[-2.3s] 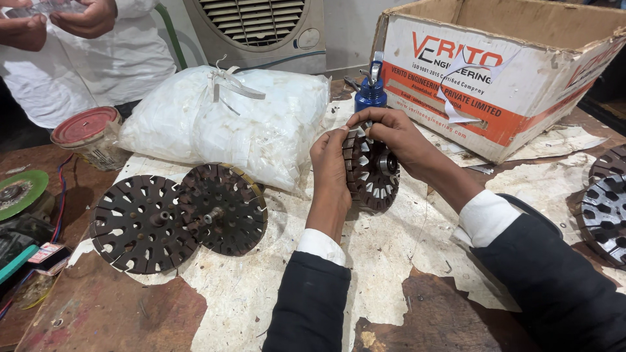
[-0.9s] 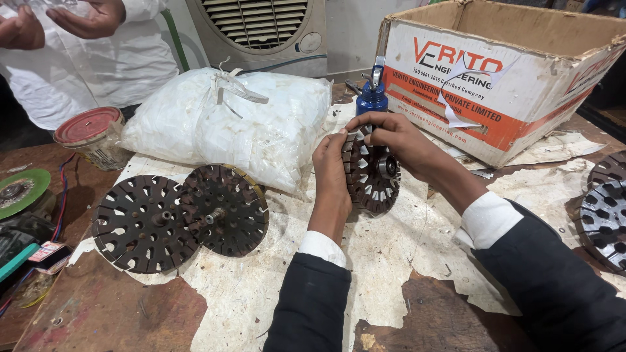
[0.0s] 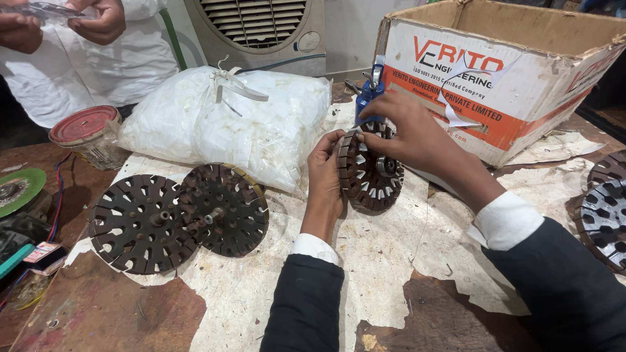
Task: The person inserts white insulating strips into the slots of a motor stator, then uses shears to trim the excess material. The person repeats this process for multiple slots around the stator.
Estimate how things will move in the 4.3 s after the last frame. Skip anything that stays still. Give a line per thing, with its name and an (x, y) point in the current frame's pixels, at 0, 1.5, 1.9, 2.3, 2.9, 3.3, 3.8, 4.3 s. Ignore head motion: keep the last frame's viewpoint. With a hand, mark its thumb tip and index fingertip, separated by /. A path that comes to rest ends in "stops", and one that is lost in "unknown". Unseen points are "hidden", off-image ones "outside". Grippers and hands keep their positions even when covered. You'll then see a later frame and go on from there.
round slotted motor stator with white inserts: (372, 168) (376, 163) (378, 162) (341, 156) (343, 156) (352, 155) stops
black-handled shears: hidden (465, 195) (465, 195) (464, 198) (465, 198) (458, 192) (429, 173) (419, 172)
small white insulating strip: (358, 128) (371, 137) hidden hidden hidden hidden hidden hidden
left hand: (345, 137)/(348, 133) (351, 129)/(353, 127) (361, 134)/(356, 135) (316, 130)/(311, 132) (340, 132)/(313, 133) (352, 132)/(325, 130) (359, 133)/(330, 129) (352, 125)/(331, 131)
right hand: (365, 138)/(365, 119) (377, 138)/(375, 130) (426, 161)/(431, 151) (450, 192)/(464, 185) (479, 212)/(475, 187) (459, 203)/(444, 180) (460, 202)/(444, 172) (426, 181)/(426, 171)

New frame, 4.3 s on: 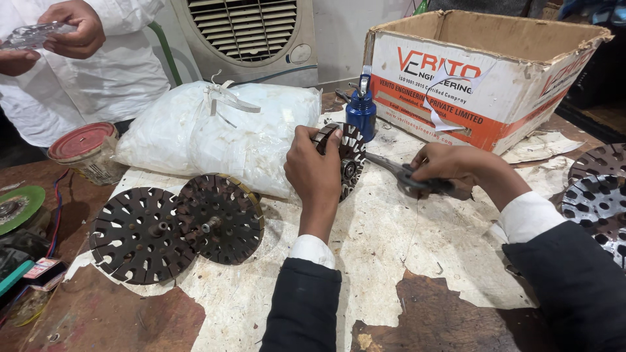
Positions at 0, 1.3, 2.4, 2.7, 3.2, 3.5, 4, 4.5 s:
black-handled shears: (403, 174) (395, 144) (399, 144) (394, 143) (386, 146) stops
left hand: (337, 132)/(318, 138) (354, 139)/(341, 143) (358, 140)/(343, 144) (354, 141)/(341, 147) (351, 143)/(338, 144) stops
right hand: (411, 182)/(411, 174) (407, 200)/(413, 154) (410, 199)/(422, 158) (416, 194)/(421, 149) (411, 200)/(426, 158) (413, 193)/(423, 146) (437, 184)/(423, 147) (450, 176)/(422, 143)

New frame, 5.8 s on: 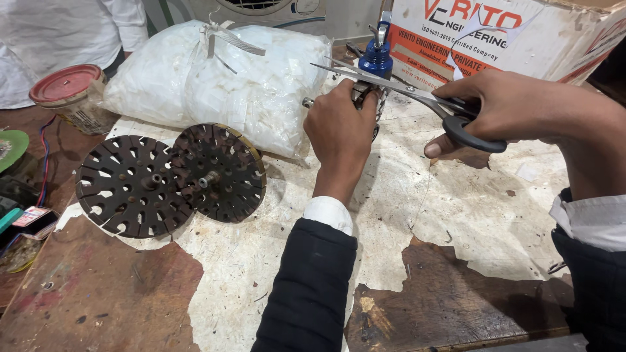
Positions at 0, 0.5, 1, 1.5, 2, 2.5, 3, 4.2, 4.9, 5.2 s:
round slotted motor stator with white inserts: (364, 108) (370, 105) (372, 104) (374, 103) (378, 105) (382, 104) (376, 105) (372, 109) (377, 110) (377, 107)
black-handled shears: (417, 94) (425, 94) (421, 92) (423, 91) (415, 90) (422, 89) (428, 147) (448, 152) stops
left hand: (374, 93)/(360, 95) (382, 94)/(366, 94) (386, 97)/(370, 94) (387, 98)/(371, 96) (394, 101)/(375, 104) (397, 100)/(376, 106) (392, 98)/(370, 101) (375, 84)/(368, 68) (384, 87)/(379, 71) (389, 88)/(372, 70)
right hand: (433, 157)/(453, 122) (442, 158)/(463, 113) (444, 155)/(454, 119) (454, 149)/(461, 98) (462, 132)/(448, 100) (444, 138)/(443, 96) (434, 171)/(432, 139) (387, 78)/(366, 71) (385, 87)/(369, 68) (387, 92)/(369, 70)

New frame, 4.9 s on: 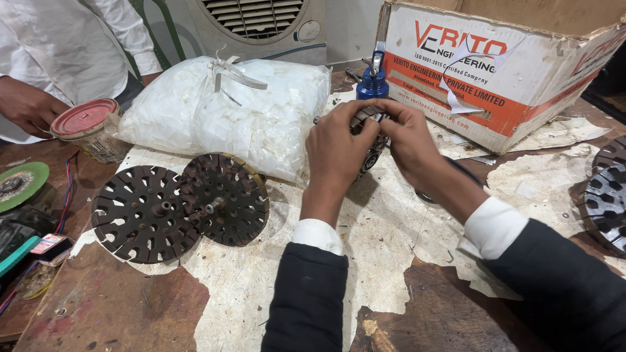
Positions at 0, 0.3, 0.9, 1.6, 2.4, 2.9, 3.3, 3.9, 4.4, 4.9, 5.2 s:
round slotted motor stator with white inserts: (369, 140) (368, 137) (371, 140) (357, 156) (357, 160) (356, 160) (361, 159) (358, 161) (351, 160) (345, 160) (344, 160)
small white insulating strip: (374, 116) (376, 117) (379, 117) (360, 119) hidden hidden hidden hidden hidden hidden hidden
left hand: (374, 119)/(369, 105) (378, 120)/(362, 104) (377, 118)/(364, 110) (359, 115)/(361, 118) (354, 118)/(356, 126) (355, 119)/(356, 127) (359, 122)/(361, 122) (358, 121)/(359, 125) (346, 115)/(328, 90) (295, 105)/(275, 71) (298, 100)/(274, 69)
right hand: (375, 119)/(359, 102) (378, 123)/(360, 103) (377, 124)/(360, 106) (378, 126)/(353, 103) (382, 120)/(351, 104) (376, 122)/(350, 108) (380, 125)/(353, 110) (376, 129)/(351, 109) (369, 131)/(346, 111) (361, 131)/(346, 118) (361, 130)/(346, 119)

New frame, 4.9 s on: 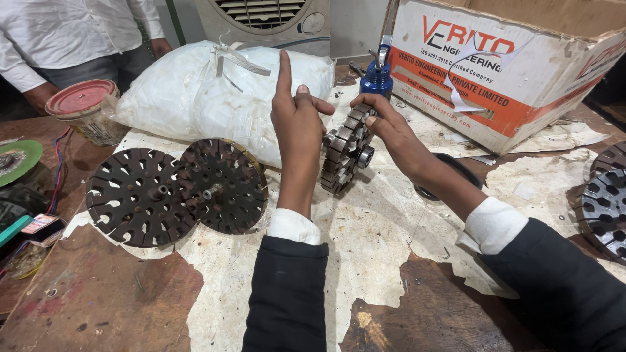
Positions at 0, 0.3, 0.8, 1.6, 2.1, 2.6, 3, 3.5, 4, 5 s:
round slotted motor stator with white inserts: (348, 150) (348, 149) (349, 148) (360, 146) (359, 148) (373, 154) stops
small white insulating strip: hidden hidden hidden hidden hidden (371, 118) (360, 125) (363, 115) stops
left hand: (301, 90)/(282, 55) (304, 85)/(281, 52) (304, 84)/(273, 52) (372, 107)/(360, 104) (376, 116)/(368, 108) (372, 105)/(366, 108) (359, 107)/(356, 112) stops
right hand: (367, 120)/(352, 107) (367, 119)/(352, 108) (370, 121)/(356, 109) (371, 117)/(374, 109) (373, 123)/(379, 112) (375, 121)/(382, 110) (368, 121)/(374, 110) stops

